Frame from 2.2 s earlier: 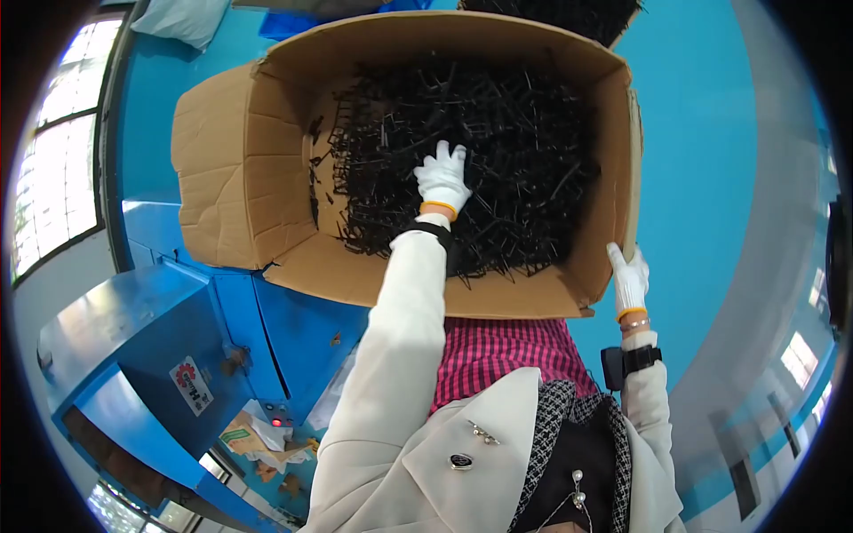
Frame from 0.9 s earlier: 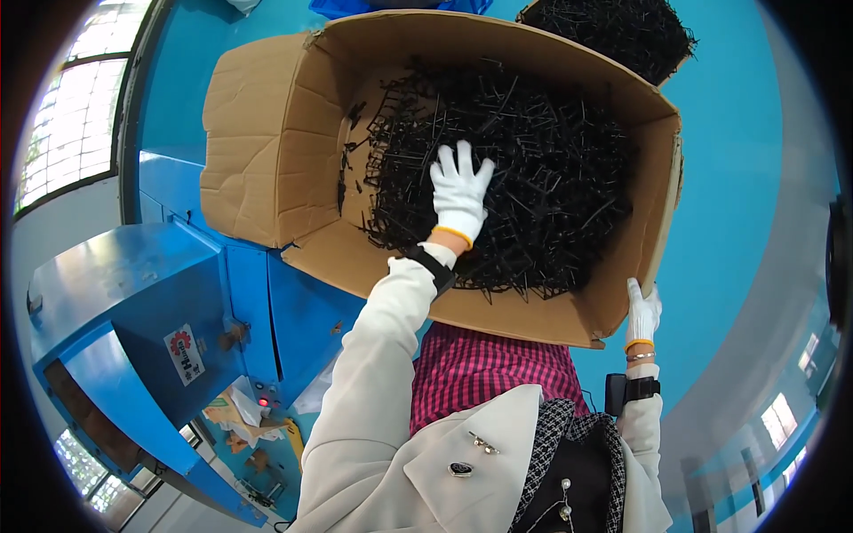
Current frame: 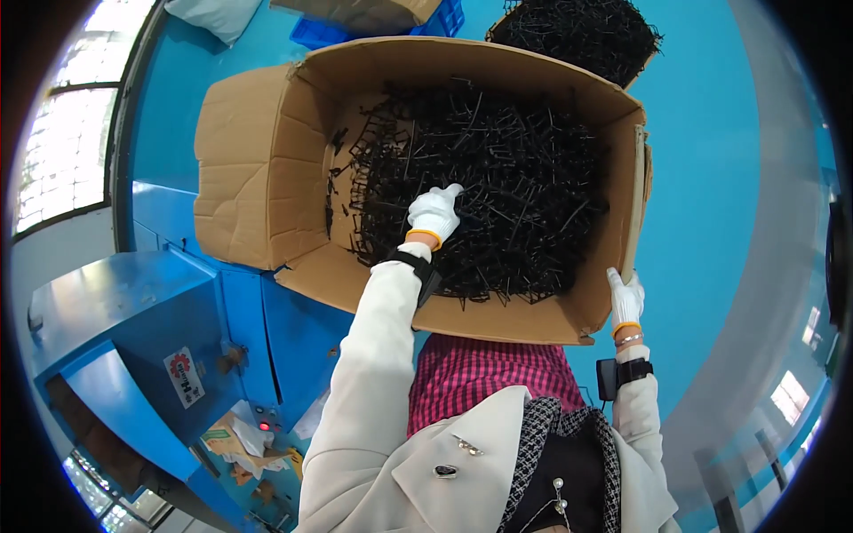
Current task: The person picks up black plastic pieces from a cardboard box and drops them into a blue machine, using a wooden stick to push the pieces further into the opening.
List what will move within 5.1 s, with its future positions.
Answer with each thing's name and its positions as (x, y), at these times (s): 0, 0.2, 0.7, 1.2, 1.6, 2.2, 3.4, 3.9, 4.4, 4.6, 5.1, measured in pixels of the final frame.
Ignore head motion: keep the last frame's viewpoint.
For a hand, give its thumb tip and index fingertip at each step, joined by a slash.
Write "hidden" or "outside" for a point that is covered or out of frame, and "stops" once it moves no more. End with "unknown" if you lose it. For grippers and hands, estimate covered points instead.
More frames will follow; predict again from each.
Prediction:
wooden stick: (637, 200) (629, 196) (633, 212) (606, 220) (496, 265) (502, 255) (462, 295) (444, 303) (222, 431) (204, 486) (225, 506)
bunch of black plastic pieces: (453, 184) (451, 180) (420, 167) (409, 160) (430, 146) (245, 19) (167, 459) (173, 473) stops
left hand: (450, 217)/(453, 188) (434, 230)/(438, 194) (356, 223)/(345, 159) (352, 203)/(334, 158) (374, 189)/(356, 136) (163, 148)/(139, 89) (190, 487)/(164, 477) (210, 500)/(168, 474) (233, 521)/(180, 486) (243, 523)/(186, 490) (205, 488)/(183, 483)
right hand: (612, 268)/(632, 268) (608, 266)/(627, 265) (617, 273)/(629, 267) (619, 309)/(627, 293) (555, 322)/(574, 315) (540, 286)/(555, 280) (538, 319)/(559, 300) (521, 331)/(543, 315) (400, 486)/(431, 468) (295, 526)/(317, 526) outside

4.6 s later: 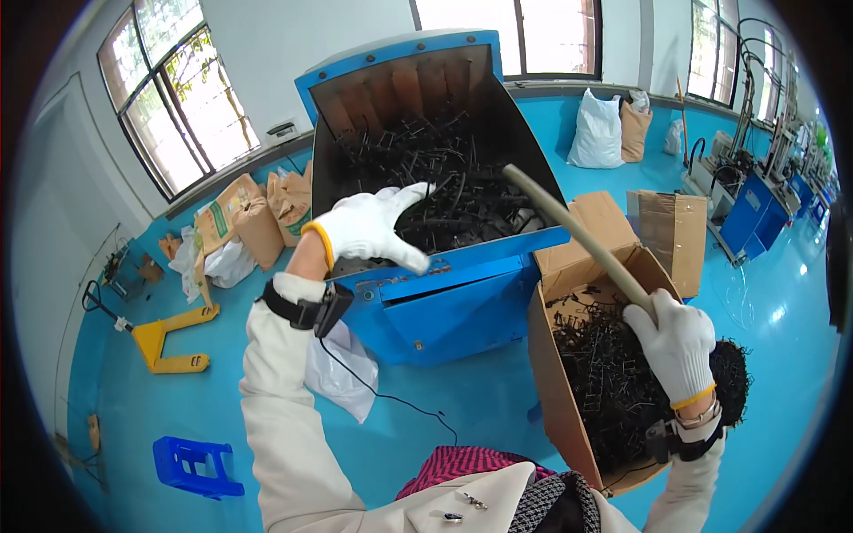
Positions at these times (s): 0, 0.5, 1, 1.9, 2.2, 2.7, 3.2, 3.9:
wooden stick: (593, 247) (591, 261) (507, 248) (687, 391) (639, 445) (629, 452) (650, 452) (654, 450)
left hand: (427, 262)/(425, 192) (448, 222)/(424, 190) (437, 232)/(418, 198) (451, 228)/(423, 182) (448, 219)/(422, 191) (433, 206)/(406, 197) (425, 200)/(401, 205) (423, 199)/(398, 206)
right hand: (634, 314)/(655, 324) (641, 346)/(662, 348) (563, 319)/(598, 327) (659, 440)/(656, 451) (623, 480)/(621, 490) (612, 489)/(610, 497) (625, 487)/(620, 495) (622, 485)/(617, 494)

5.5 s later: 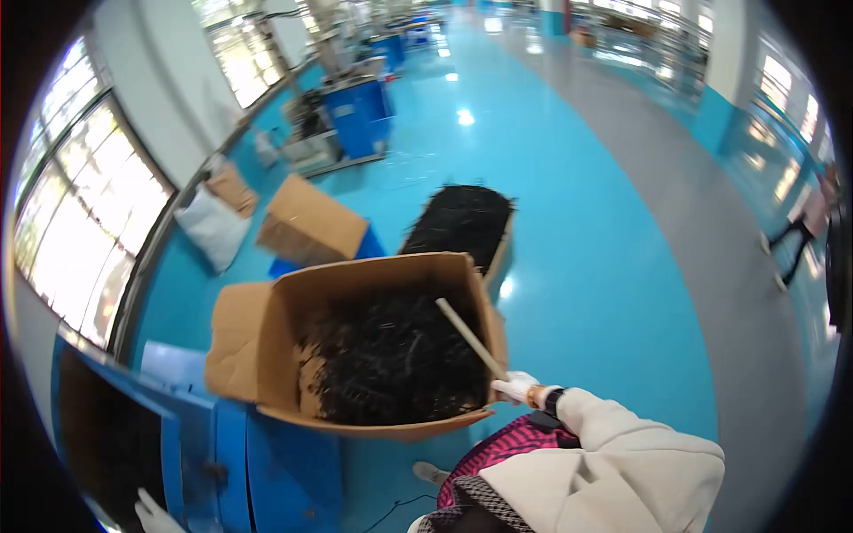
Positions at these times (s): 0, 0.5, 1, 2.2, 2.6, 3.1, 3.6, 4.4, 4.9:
wooden stick: (475, 342) (463, 339) (514, 337) (453, 428) (592, 384) (658, 351) (659, 268) (629, 188) (583, 139)
right hand: (491, 384)/(504, 394) (493, 378)/(504, 376) (521, 371)/(529, 373) (487, 474)/(500, 469) (607, 431)/(612, 432) (669, 390)/(672, 397) (673, 304)/(677, 315) (646, 208)/(650, 211) (597, 149)/(605, 153)

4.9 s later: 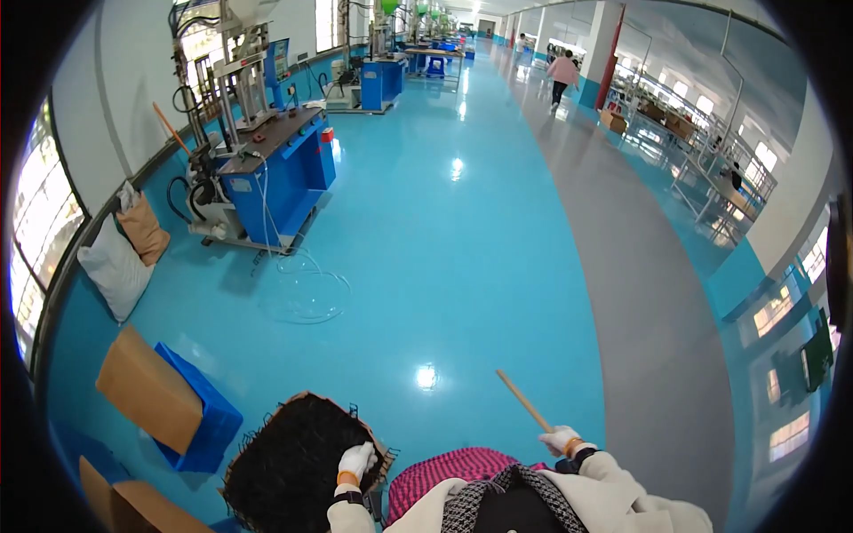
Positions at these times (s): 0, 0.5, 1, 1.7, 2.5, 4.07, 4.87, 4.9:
wooden stick: (526, 404) (465, 314) (297, 283) (187, 229) (109, 283) (76, 341) (91, 330) (91, 332)
sliding window pane: hidden hidden hidden (77, 177) (77, 177) (39, 223) (43, 240) (43, 237)
left hand: (371, 448)/(374, 459) (348, 433)/(349, 441) (326, 407)/(337, 411) (230, 346)/(242, 353) (119, 263)/(126, 260) (78, 330)/(84, 333) (89, 325)/(95, 327) (89, 326)/(95, 328)
right hand: (538, 437)/(548, 447) (491, 333)/(503, 334) (338, 275)/(345, 275) (211, 234)/(219, 236) (126, 257)/(131, 258) (48, 283)/(48, 284) stops

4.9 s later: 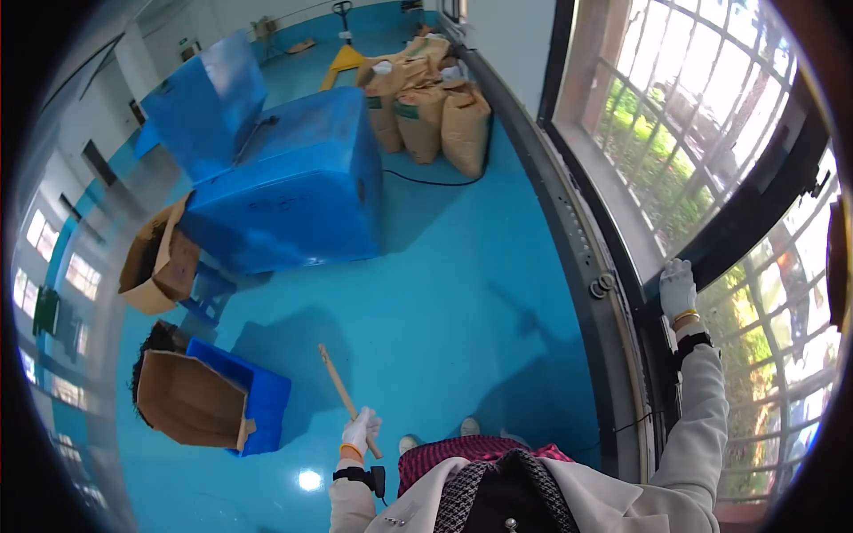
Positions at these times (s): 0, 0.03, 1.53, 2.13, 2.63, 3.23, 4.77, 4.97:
wooden stick: (346, 400) (350, 396) (339, 389) (241, 445) (194, 441) (153, 463) (125, 399) (130, 394)
left hand: (370, 404)/(376, 410) (372, 402)/(378, 408) (364, 400)/(376, 404) (264, 455)/(284, 441) (251, 527)/(269, 524) outside (154, 486)/(157, 485) (126, 461)/(129, 462)
right hand: (676, 290)/(677, 281) (677, 294)/(678, 287) (521, 386)/(537, 381) (300, 471)/(303, 466) (218, 450)/(226, 446) (162, 459)/(167, 456) (125, 405)/(129, 405) (129, 405)/(133, 409)

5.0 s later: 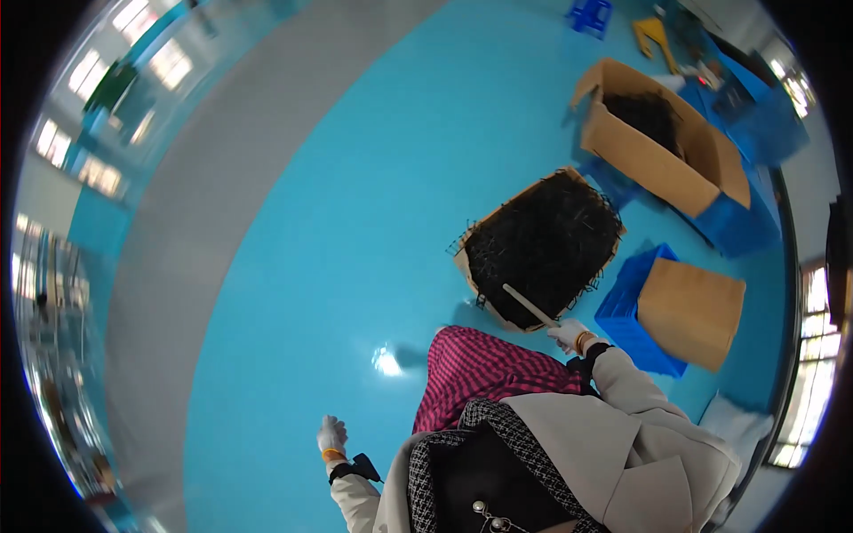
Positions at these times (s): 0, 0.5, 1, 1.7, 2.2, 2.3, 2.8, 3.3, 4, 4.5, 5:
wooden stick: (532, 308) (445, 196) (473, 159) (509, 76) (554, 38) (569, 37) (624, 45) (656, 50) (690, 48) stops
left hand: (319, 434)/(329, 435) (294, 313)/(295, 312) (283, 158)/(282, 165) (400, 55)/(396, 65) (448, 37)/(441, 41) (482, 23)/(475, 28) (608, 18)/(612, 20) (668, 24)/(674, 22) (693, 46)/(695, 48) (696, 46)/(693, 47) (690, 42)/(692, 42)
right hand: (533, 333)/(542, 340) (456, 222)/(465, 236) (465, 173)/(467, 189) (500, 83)/(502, 96) (539, 38)/(538, 48) (547, 33)/(547, 42) (594, 37)/(595, 44) (627, 39)/(629, 45) (659, 35)/(663, 41) stops

